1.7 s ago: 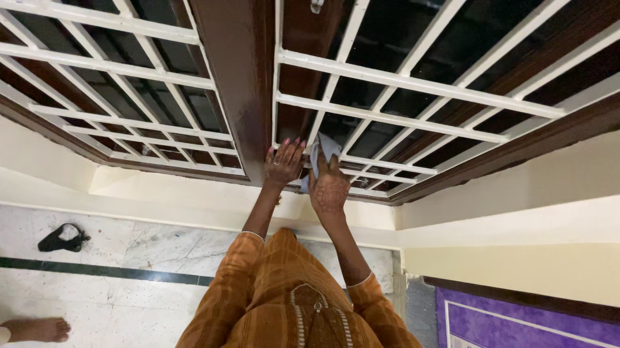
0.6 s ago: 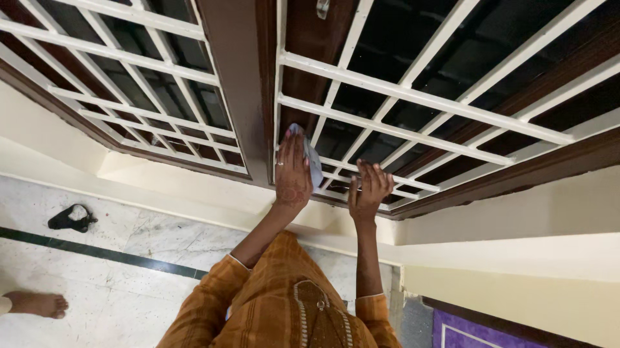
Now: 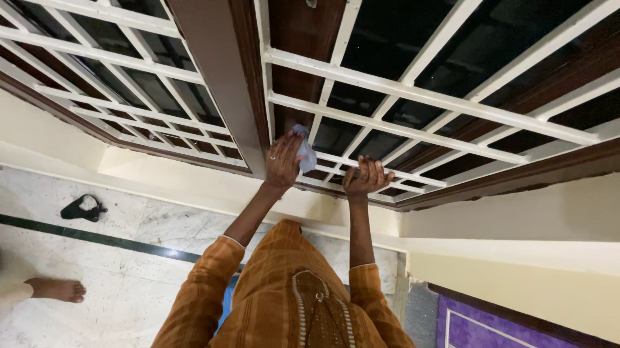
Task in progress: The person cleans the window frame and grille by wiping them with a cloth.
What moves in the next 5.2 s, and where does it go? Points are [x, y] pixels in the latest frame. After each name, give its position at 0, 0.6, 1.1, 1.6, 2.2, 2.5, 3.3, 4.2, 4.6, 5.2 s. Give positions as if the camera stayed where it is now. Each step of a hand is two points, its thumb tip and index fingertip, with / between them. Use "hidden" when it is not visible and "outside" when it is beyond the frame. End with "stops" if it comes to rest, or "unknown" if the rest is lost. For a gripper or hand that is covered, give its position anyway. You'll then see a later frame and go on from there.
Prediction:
light blue cleaning cloth: [304, 152] [291, 162] [303, 167] [295, 159] [323, 184] [311, 165] [315, 174] [338, 176] [340, 180] [386, 200]
left hand: [302, 153]/[298, 135] [281, 174]/[286, 165] [305, 169]/[294, 152] [294, 174]/[296, 160] [308, 197]/[309, 174] [299, 177]/[298, 156] [301, 168]/[297, 156] [301, 168]/[296, 157] [301, 168]/[296, 156] [296, 166]/[291, 155]
right hand: [354, 166]/[361, 158] [356, 164]/[361, 156] [356, 165]/[361, 157] [357, 172]/[357, 161] [324, 193]/[328, 181] [305, 173]/[321, 153] [323, 191]/[321, 166] [342, 191]/[345, 170] [345, 194]/[347, 171] [383, 217]/[392, 197]

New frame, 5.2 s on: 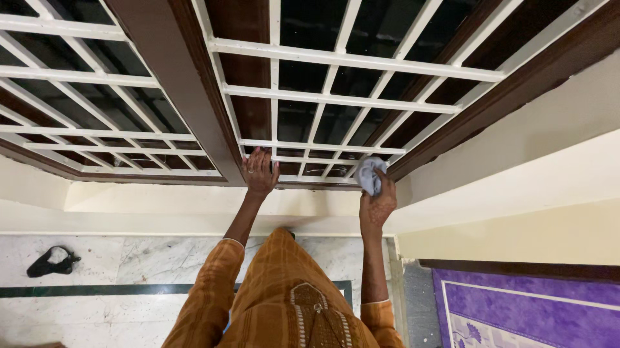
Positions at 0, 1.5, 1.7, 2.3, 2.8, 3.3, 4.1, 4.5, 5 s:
light blue cleaning cloth: [369, 175] [316, 164] [285, 166] [370, 161] stops
right hand: [369, 192]/[374, 170] [310, 177]/[317, 163] [291, 182]/[286, 162] [371, 174]/[379, 154] [364, 168]/[377, 155] stops

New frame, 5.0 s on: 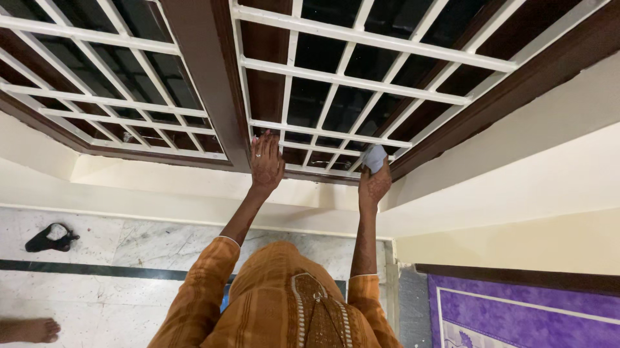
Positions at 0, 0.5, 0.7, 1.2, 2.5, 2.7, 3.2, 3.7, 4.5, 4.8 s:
light blue cleaning cloth: [374, 158] [377, 157] [378, 157] [377, 159] [303, 165] [293, 176] [290, 160] [296, 160] [301, 163] [301, 169]
left hand: [279, 154]/[275, 136] [283, 156]/[281, 136] [284, 156]/[282, 135] [286, 159]/[282, 132] [308, 191]/[302, 169] [289, 182]/[283, 173] [290, 160]/[275, 147] [284, 154]/[282, 154] [294, 158]/[287, 144] [295, 158]/[284, 144]
right hand: [368, 165]/[382, 151] [369, 166]/[381, 154] [370, 165]/[382, 151] [369, 168]/[388, 153] [318, 174]/[314, 161] [312, 182]/[305, 168] [304, 158]/[314, 148] [307, 155]/[312, 152] [312, 166]/[319, 157] [313, 165]/[315, 160]

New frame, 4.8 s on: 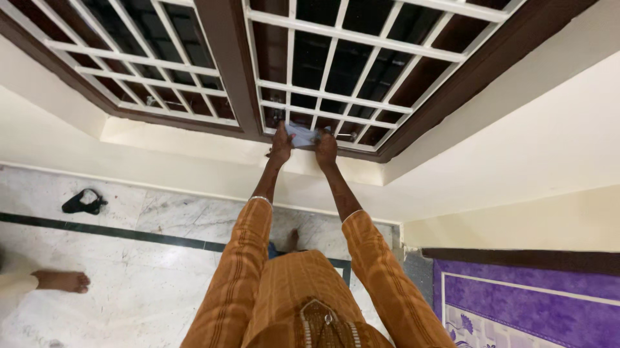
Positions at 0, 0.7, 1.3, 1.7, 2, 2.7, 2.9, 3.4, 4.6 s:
light blue cleaning cloth: [303, 136] [297, 129] [300, 129] [303, 126] [291, 129] [289, 125] [290, 126] [294, 130] [287, 130]
left hand: [297, 126]/[286, 110] [289, 125]/[278, 114] [285, 132]/[279, 115] [286, 127]/[278, 113] [282, 128]/[283, 119] [274, 126]/[272, 111] [274, 122]/[273, 117] [278, 133]/[278, 122] [281, 129]/[273, 122]
right hand: [315, 133]/[317, 128] [310, 136]/[314, 126] [311, 131]/[316, 121] [313, 121]/[317, 120] [308, 121]/[312, 115] [300, 128]/[308, 115] [303, 122]/[309, 113] [308, 128]/[313, 118] [299, 132]/[305, 117]

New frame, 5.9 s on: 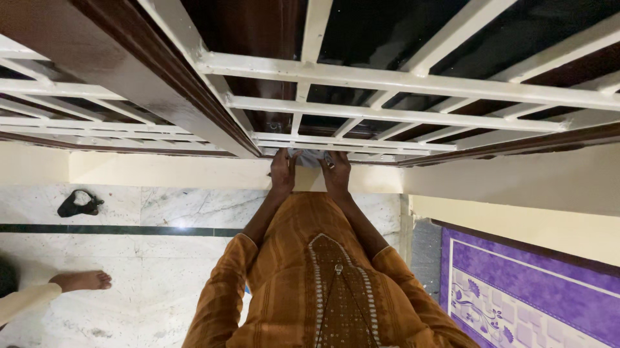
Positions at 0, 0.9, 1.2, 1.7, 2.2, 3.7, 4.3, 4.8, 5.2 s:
light blue cleaning cloth: [309, 158] [338, 164] [345, 154] [351, 154] [351, 158] [348, 154] [342, 159] [361, 179] [375, 157]
left hand: [296, 154]/[290, 147] [325, 157]/[324, 155] [332, 151]/[333, 146] [339, 149]/[331, 136] [351, 154]/[335, 139] [336, 147]/[335, 143] [325, 157]/[319, 148] [340, 177]/[336, 168] [362, 156]/[358, 140]
right hand: [320, 159]/[325, 147] [352, 158]/[360, 152] [361, 148]/[363, 145] [355, 154]/[369, 141] [352, 162]/[367, 148] [359, 149]/[366, 142] [357, 168]/[362, 156] [384, 186]/[388, 183] [390, 155]/[406, 142]

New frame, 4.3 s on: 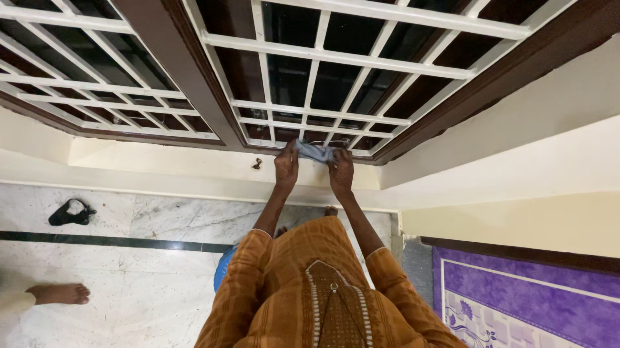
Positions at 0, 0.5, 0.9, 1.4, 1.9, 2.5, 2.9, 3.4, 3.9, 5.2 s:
light blue cleaning cloth: [315, 152] [331, 171] [343, 147] [339, 149] [356, 153] [347, 144] [350, 140] [342, 157] [316, 159] [314, 189]
left hand: [297, 149]/[293, 140] [309, 167]/[307, 158] [330, 145]/[326, 128] [326, 146]/[328, 135] [346, 167]/[346, 150] [340, 170]/[341, 149] [343, 160]/[345, 139] [324, 173]/[325, 151] [310, 169]/[311, 146] [304, 190]/[301, 185]
right hand: [329, 161]/[335, 149] [354, 180]/[359, 178] [357, 143]/[374, 133] [347, 147]/[357, 141] [368, 156]/[371, 144] [353, 165]/[357, 146] [349, 157]/[359, 141] [356, 167]/[358, 148] [330, 181]/[327, 178] [326, 194]/[325, 185]

